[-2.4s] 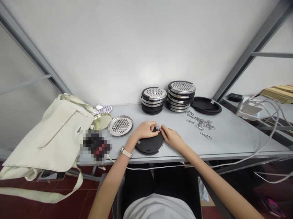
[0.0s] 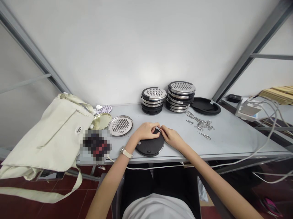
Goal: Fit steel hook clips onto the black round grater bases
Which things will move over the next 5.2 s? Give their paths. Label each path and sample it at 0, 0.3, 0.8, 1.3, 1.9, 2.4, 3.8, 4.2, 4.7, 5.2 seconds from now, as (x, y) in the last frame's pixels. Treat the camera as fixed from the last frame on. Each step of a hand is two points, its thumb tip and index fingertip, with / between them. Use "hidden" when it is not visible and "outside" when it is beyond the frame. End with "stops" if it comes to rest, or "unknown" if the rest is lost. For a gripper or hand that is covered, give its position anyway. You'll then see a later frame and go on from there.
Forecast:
left hand: (159, 134)/(159, 132) (159, 134)/(157, 132) (159, 133)/(157, 131) (159, 135)/(156, 135) (159, 135)/(160, 129) (160, 135)/(156, 134) (159, 134)/(157, 133) (159, 134)/(158, 133) (159, 134)/(158, 132) (159, 133)/(163, 124)

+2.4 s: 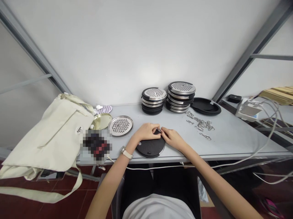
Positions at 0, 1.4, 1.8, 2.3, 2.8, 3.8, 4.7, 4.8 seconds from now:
left hand: (160, 135)/(157, 134) (160, 135)/(157, 133) (159, 134)/(158, 133) (160, 134)/(158, 132) (160, 133)/(163, 125) stops

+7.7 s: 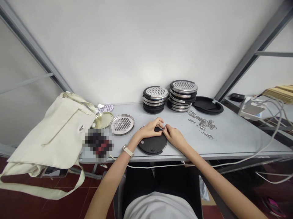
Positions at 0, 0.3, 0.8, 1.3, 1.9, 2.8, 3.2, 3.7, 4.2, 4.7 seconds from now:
right hand: (164, 129)/(165, 132) (164, 129)/(165, 132) (165, 128)/(166, 131) (169, 124)/(169, 128) (164, 129)/(163, 132) (165, 130)/(164, 133) (165, 130)/(164, 134) (165, 130)/(162, 132) (165, 132)/(165, 135) (164, 132)/(164, 135)

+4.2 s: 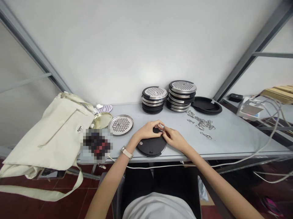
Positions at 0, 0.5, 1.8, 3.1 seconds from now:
left hand: (161, 133)/(166, 127) (161, 133)/(165, 128) (161, 133)/(165, 128) (161, 133)/(162, 132)
right hand: (164, 133)/(164, 135) (163, 132)/(163, 135) (165, 130)/(166, 133) (185, 125)/(182, 125)

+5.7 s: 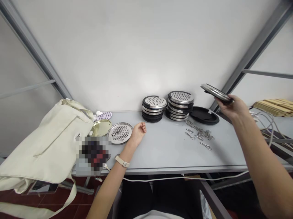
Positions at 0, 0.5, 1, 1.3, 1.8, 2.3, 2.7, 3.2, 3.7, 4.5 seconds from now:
left hand: (144, 125)/(143, 125) (143, 125)/(143, 125) (144, 125)/(143, 125) (144, 125)/(143, 125) (145, 126)/(144, 125) (146, 126)/(146, 125) (126, 124)/(126, 123) (113, 131)/(111, 132) unknown

